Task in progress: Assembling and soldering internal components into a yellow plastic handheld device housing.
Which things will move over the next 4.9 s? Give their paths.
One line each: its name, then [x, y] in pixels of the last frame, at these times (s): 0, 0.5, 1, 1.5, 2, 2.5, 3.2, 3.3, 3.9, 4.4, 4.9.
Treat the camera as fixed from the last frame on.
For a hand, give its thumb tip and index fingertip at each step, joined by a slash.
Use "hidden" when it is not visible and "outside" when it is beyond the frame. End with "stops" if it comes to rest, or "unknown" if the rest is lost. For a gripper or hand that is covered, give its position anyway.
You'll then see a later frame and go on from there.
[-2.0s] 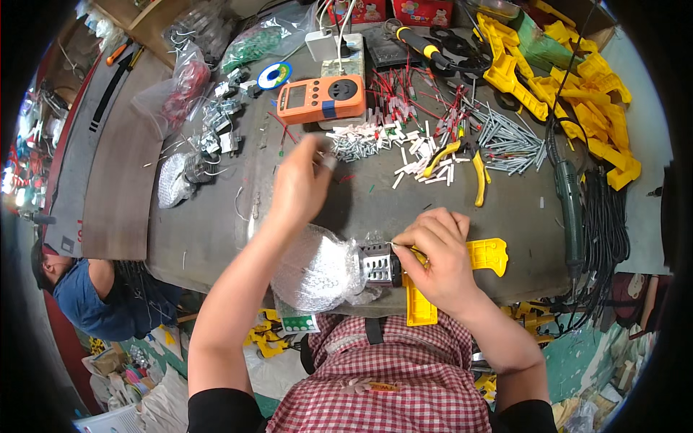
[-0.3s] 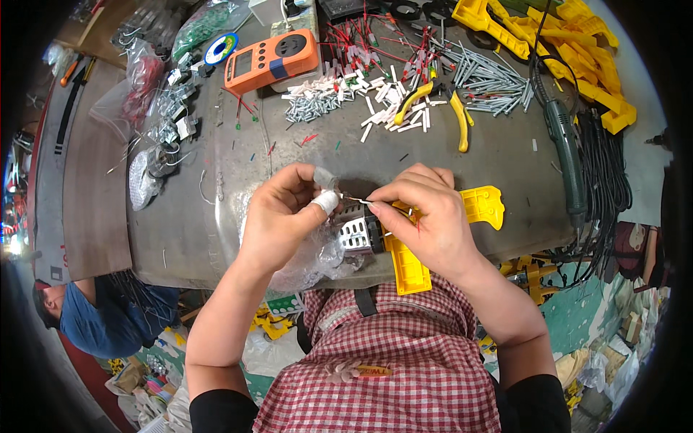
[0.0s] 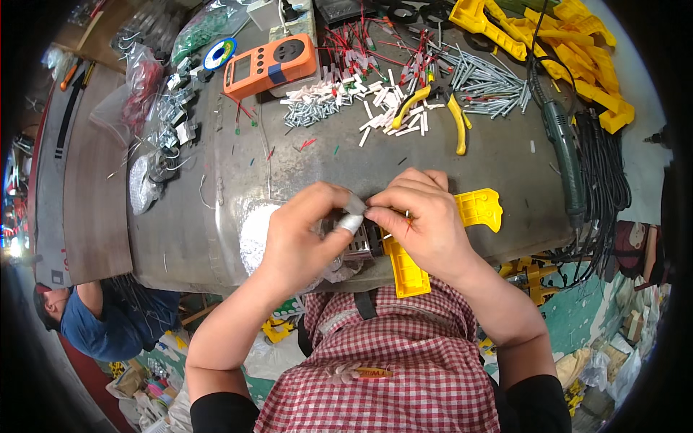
bundled black power cord: hidden hidden hidden [624, 193] [637, 144] [552, 125] [528, 99] [529, 100] [531, 105] [533, 103] [538, 104]
small white insulating sleeve: hidden hidden hidden hidden hidden hidden [363, 131] [345, 141] [383, 163] [427, 174] hidden
left hand: [343, 219]/[343, 201] [328, 220]/[343, 204] [324, 257]/[305, 199] [347, 270]/[302, 191] [503, 336]/[520, 284] [474, 226]/[489, 219] [350, 150]/[348, 133] [350, 152]/[350, 134] [398, 183]/[396, 162] [399, 186]/[400, 167] [420, 183]/[454, 126]
right hand: [373, 216]/[376, 208] [382, 225]/[382, 206] [542, 174]/[546, 167] [622, 196]/[621, 197] [647, 149]/[634, 141] [529, 152]/[542, 103] [437, 187]/[432, 179] [437, 186]/[433, 180] [424, 201]/[429, 206] [435, 190]/[437, 184] [466, 172]/[467, 170]

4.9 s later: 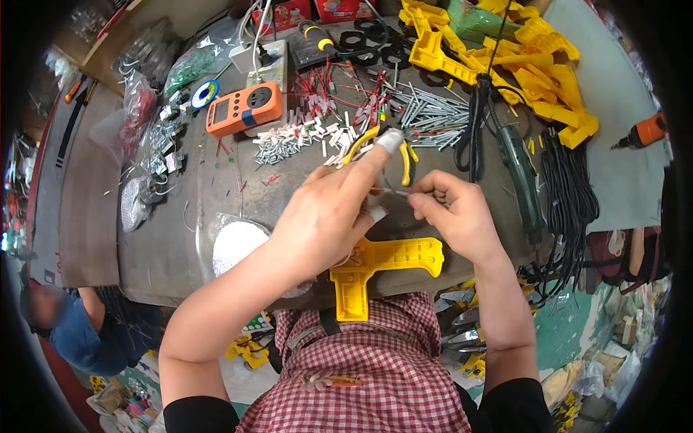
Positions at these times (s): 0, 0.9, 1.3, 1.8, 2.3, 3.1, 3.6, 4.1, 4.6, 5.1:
yellow plastic handle housing: [360, 262] [360, 262] [360, 262] [360, 262] [360, 262] [353, 271] [349, 272] stops
round heating plate in bubble wrap: [243, 247] [243, 247] [243, 247] [243, 247] [243, 247] [239, 259] stops
bundled black power cord: [475, 132] [471, 140] [461, 138] [446, 140] [446, 142] [439, 144] [430, 145] [427, 143] [432, 143] [432, 140]
small white insulating sleeve: [316, 240] [316, 240] [316, 240] [313, 255] [317, 257] hidden hidden hidden hidden hidden
left hand: [363, 212]/[387, 161] [299, 344]/[301, 329] [331, 277]/[327, 265] [323, 247]/[324, 235] [327, 246]/[325, 234] [323, 248]/[319, 219] [331, 249]/[325, 230] [332, 249]/[325, 219] [334, 253]/[318, 203] [328, 251]/[320, 200]
right hand: [409, 201]/[411, 199] [384, 248]/[384, 237] [350, 225]/[361, 222] [337, 258]/[347, 251] [348, 251]/[350, 241] [357, 236]/[361, 232] [348, 236]/[353, 232] [349, 235]/[350, 235] [350, 241]/[345, 224] [348, 248]/[347, 235]

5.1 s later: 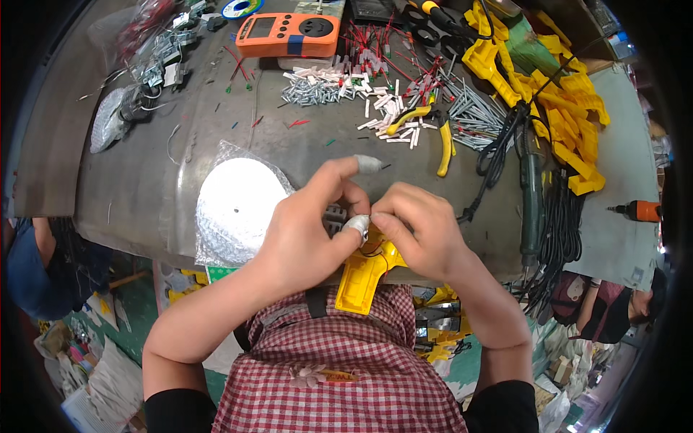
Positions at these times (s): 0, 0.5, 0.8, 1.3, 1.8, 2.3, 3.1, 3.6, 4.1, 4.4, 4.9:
yellow plastic handle housing: [374, 255] [375, 254] [379, 247] [385, 256] [390, 249] stops
round heating plate in bubble wrap: [238, 210] [239, 211] [244, 195] stops
bundled black power cord: [501, 145] [499, 142] [505, 147] [521, 154] [526, 160] [517, 154] [521, 151] [518, 148] [516, 148] [518, 150] [511, 152]
small white insulating sleeve: hidden hidden hidden hidden hidden hidden hidden hidden [364, 91] [393, 159] [369, 190]
left hand: [352, 224]/[363, 164] [353, 222]/[360, 163] [340, 230]/[354, 193] [358, 237]/[384, 211] [349, 208]/[385, 199] [369, 202]/[366, 188] [356, 202]/[365, 185] [345, 103]/[359, 85] [352, 100]/[362, 82] [388, 141]/[389, 117] [357, 185]/[361, 165]
right hand: [374, 226]/[376, 210] [376, 225]/[374, 214] [388, 211]/[387, 200] [394, 231]/[387, 220] [389, 221]/[381, 216] [393, 216]/[396, 208] [394, 216]/[401, 210] [385, 214]/[396, 211] [385, 216]/[394, 214] [399, 175]/[401, 168] [389, 221]/[399, 215]

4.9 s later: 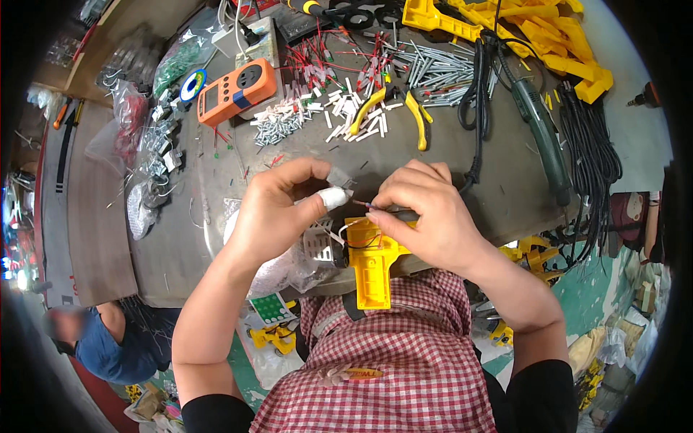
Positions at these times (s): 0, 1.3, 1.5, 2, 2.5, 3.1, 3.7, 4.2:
round heating plate in bubble wrap: [276, 265] [276, 265] [276, 265] [276, 265] [276, 265] [276, 265] [252, 244] [281, 244]
small metal thermostat with white wires: hidden hidden hidden hidden [241, 238] [394, 301] hidden hidden
small white insulating sleeve: [349, 196] [377, 198] hidden hidden hidden hidden [344, 174] [344, 174]
left hand: [334, 196]/[332, 178] [350, 207]/[358, 186] [353, 198]/[362, 182] [184, 177]/[183, 152] [256, 255]/[206, 212] [278, 325]/[298, 304] [308, 272]/[304, 230] [269, 258]/[275, 209]
right hand: [374, 218]/[385, 209] [388, 218]/[398, 203] [387, 212]/[397, 194] [396, 200]/[385, 172] [213, 189]/[206, 169] [404, 310]/[370, 296] [483, 278]/[465, 263] [454, 290]/[442, 270]

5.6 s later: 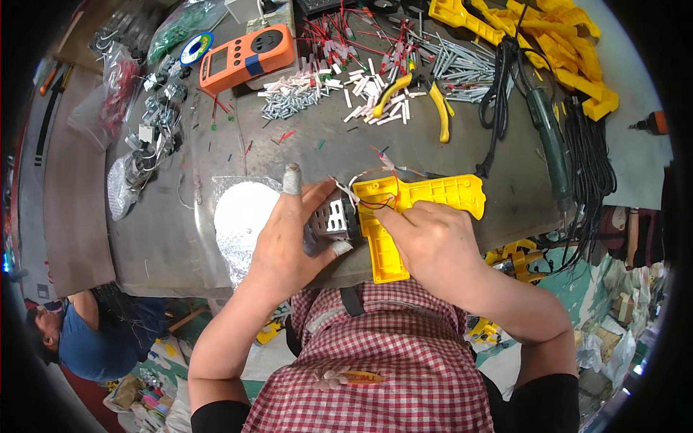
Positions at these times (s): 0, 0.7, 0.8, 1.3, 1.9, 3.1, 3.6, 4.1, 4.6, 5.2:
yellow plastic handle housing: [384, 206] [396, 198] [395, 195] [387, 200] [386, 197] [386, 192] [385, 194] stops
round heating plate in bubble wrap: [251, 225] [247, 224] [246, 225] [249, 228] [248, 230] [249, 232] [248, 232] [267, 242] stops
small metal thermostat with white wires: hidden hidden hidden [425, 271] [418, 276] [388, 264] [388, 261] [391, 247] [384, 255] [384, 255]
strand of solder wire: hidden hidden hidden hidden hidden hidden hidden hidden [146, 132] [192, 92]
left hand: [334, 244]/[301, 163] [336, 251]/[323, 177] [335, 250]/[321, 171] [352, 263]/[352, 208] [359, 264]/[386, 220] [372, 252]/[391, 213] [371, 253]/[392, 210] [262, 187]/[251, 150] [160, 134]/[155, 121] [228, 146]/[233, 84]
right hand: [397, 244]/[391, 223] [395, 251]/[379, 213] [393, 249]/[375, 209] [432, 282]/[433, 227] [425, 291]/[422, 262] [414, 267]/[395, 237] [400, 248]/[401, 228] [406, 245]/[401, 223] [394, 191]/[377, 171] [219, 33]/[228, 36]

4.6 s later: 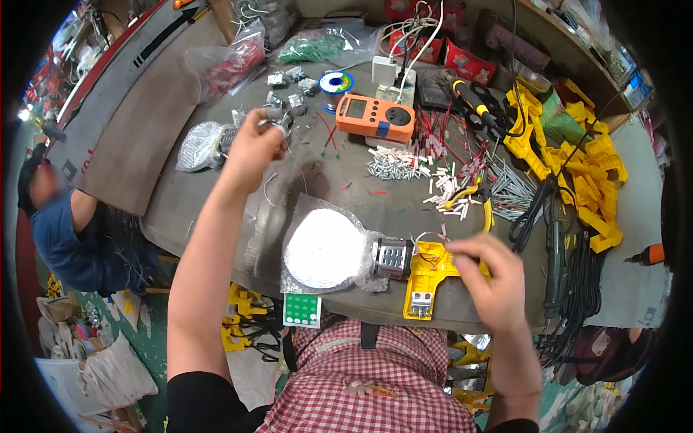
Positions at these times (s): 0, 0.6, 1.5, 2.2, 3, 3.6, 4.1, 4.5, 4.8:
yellow and black soldering iron: [472, 100] [472, 100] [472, 102] [521, 170] [513, 167] [503, 171] [495, 168] [493, 165] [490, 162]
strand of solder wire: [271, 121] [372, 135] [400, 212] [428, 215] [423, 210] [415, 221] stops
left hand: [283, 132]/[281, 118] [373, 184]/[406, 153] [366, 221]/[391, 200] [394, 211]/[412, 201] [394, 204]/[412, 197] [387, 199]/[411, 193] stops
right hand: [454, 259]/[449, 244] [425, 123]/[418, 122] [459, 112]/[472, 92] [537, 155]/[527, 161] [532, 149]/[523, 156] [516, 149]/[507, 152] [507, 145]/[497, 150] [503, 140]/[492, 147] [498, 139]/[489, 147]

